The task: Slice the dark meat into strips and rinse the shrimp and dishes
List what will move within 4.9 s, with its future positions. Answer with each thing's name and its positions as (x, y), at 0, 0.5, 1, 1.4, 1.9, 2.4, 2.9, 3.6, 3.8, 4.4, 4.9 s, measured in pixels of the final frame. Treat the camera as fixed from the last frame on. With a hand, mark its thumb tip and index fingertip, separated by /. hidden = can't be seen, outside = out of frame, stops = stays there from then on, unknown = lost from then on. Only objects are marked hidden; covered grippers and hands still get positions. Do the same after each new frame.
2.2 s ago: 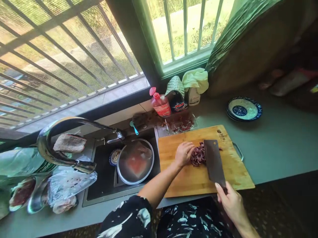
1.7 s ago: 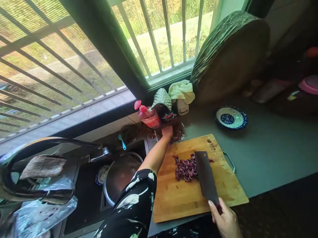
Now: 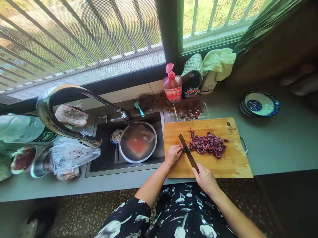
cleaver with dark red handle: (189, 154) (189, 153) (188, 153) (187, 154) (188, 155) (194, 153) (212, 153) (220, 150) (219, 151) (239, 140) (241, 135)
small piece of dark meat: (181, 151) (181, 150) (180, 151) (179, 150) (179, 149) (179, 150) (191, 147) hidden hidden hidden hidden
left hand: (182, 151)/(184, 149) (182, 150)/(184, 149) (181, 151)/(183, 149) (181, 151)/(182, 150) (181, 151)/(182, 148) (181, 149)/(182, 150) (191, 149)/(193, 146) (200, 154)/(196, 142) (198, 154)/(196, 143) (216, 129)/(214, 129) (217, 135)/(213, 136)
right hand: (195, 168)/(194, 169) (195, 169)/(195, 172) (193, 170)/(195, 174) (192, 168)/(193, 170) (194, 170)/(195, 173) (198, 166)/(199, 168) (219, 169)/(218, 170) (224, 164)/(226, 165) (225, 163)/(226, 163) (249, 150)/(245, 153) (252, 143)/(252, 146)

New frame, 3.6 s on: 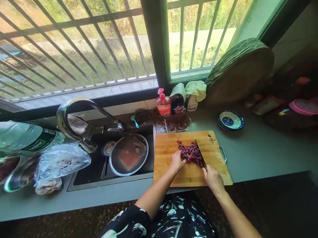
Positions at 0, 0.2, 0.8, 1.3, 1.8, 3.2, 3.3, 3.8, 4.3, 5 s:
cleaver with dark red handle: (201, 157) (200, 158) (215, 148) (218, 144) (220, 157) (243, 142) (249, 133) (258, 122) (261, 122) (193, 145)
large heap of dark meat strips: (192, 153) (190, 154) (195, 152) (195, 152) (193, 152) (232, 123) (240, 117) (231, 117) (231, 115) (228, 118)
left hand: (185, 161)/(182, 151) (183, 161)/(182, 151) (196, 137)/(195, 138) (195, 141)/(194, 143) (194, 163)/(184, 143) (242, 130)/(239, 123) (246, 121)/(243, 116) (240, 116)/(237, 113) (241, 122)/(243, 117) (189, 165)/(176, 155)
right hand: (204, 169)/(207, 171) (205, 168)/(207, 169) (222, 155)/(221, 158) (226, 150)/(226, 153) (228, 166)/(229, 170) (243, 145)/(241, 148) (248, 134)/(246, 137) (255, 123)/(256, 127) (255, 122)/(256, 126) (204, 150)/(202, 151)

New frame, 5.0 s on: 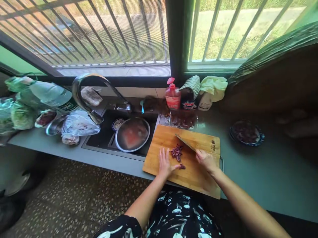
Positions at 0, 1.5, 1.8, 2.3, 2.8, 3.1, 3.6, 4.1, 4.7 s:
cleaver with dark red handle: (189, 146) (183, 171) (176, 169) (235, 159) (273, 145) (269, 148) (250, 149) (196, 157) (202, 163)
small heap of dark meat strips: (177, 154) (178, 156) (177, 154) (234, 141) (247, 129) hidden hidden hidden hidden
left hand: (178, 164)/(168, 150) (180, 161)/(178, 148) (177, 154)/(178, 148) (239, 142)/(243, 139) (257, 128)/(257, 124) (254, 133)/(261, 129) (223, 139)/(224, 138) (168, 159)/(167, 157) (172, 152)/(173, 151)
right hand: (198, 156)/(197, 156) (182, 181)/(183, 181) (174, 177)/(174, 178) (234, 167)/(233, 168) (273, 151)/(272, 153) (269, 154)/(266, 156) (251, 164)/(253, 163) (201, 167)/(201, 167) (207, 174)/(207, 174)

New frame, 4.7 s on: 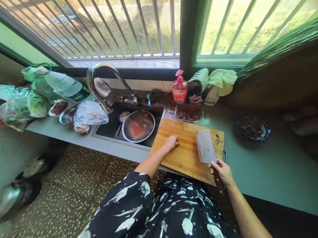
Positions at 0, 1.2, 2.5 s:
cleaver with dark red handle: (207, 153) (218, 154) (222, 155)
left hand: (178, 143)/(178, 141) (183, 143)/(182, 145) (173, 149)/(173, 148)
right hand: (211, 162)/(211, 163) (224, 166)/(221, 167) (228, 166)/(226, 167)

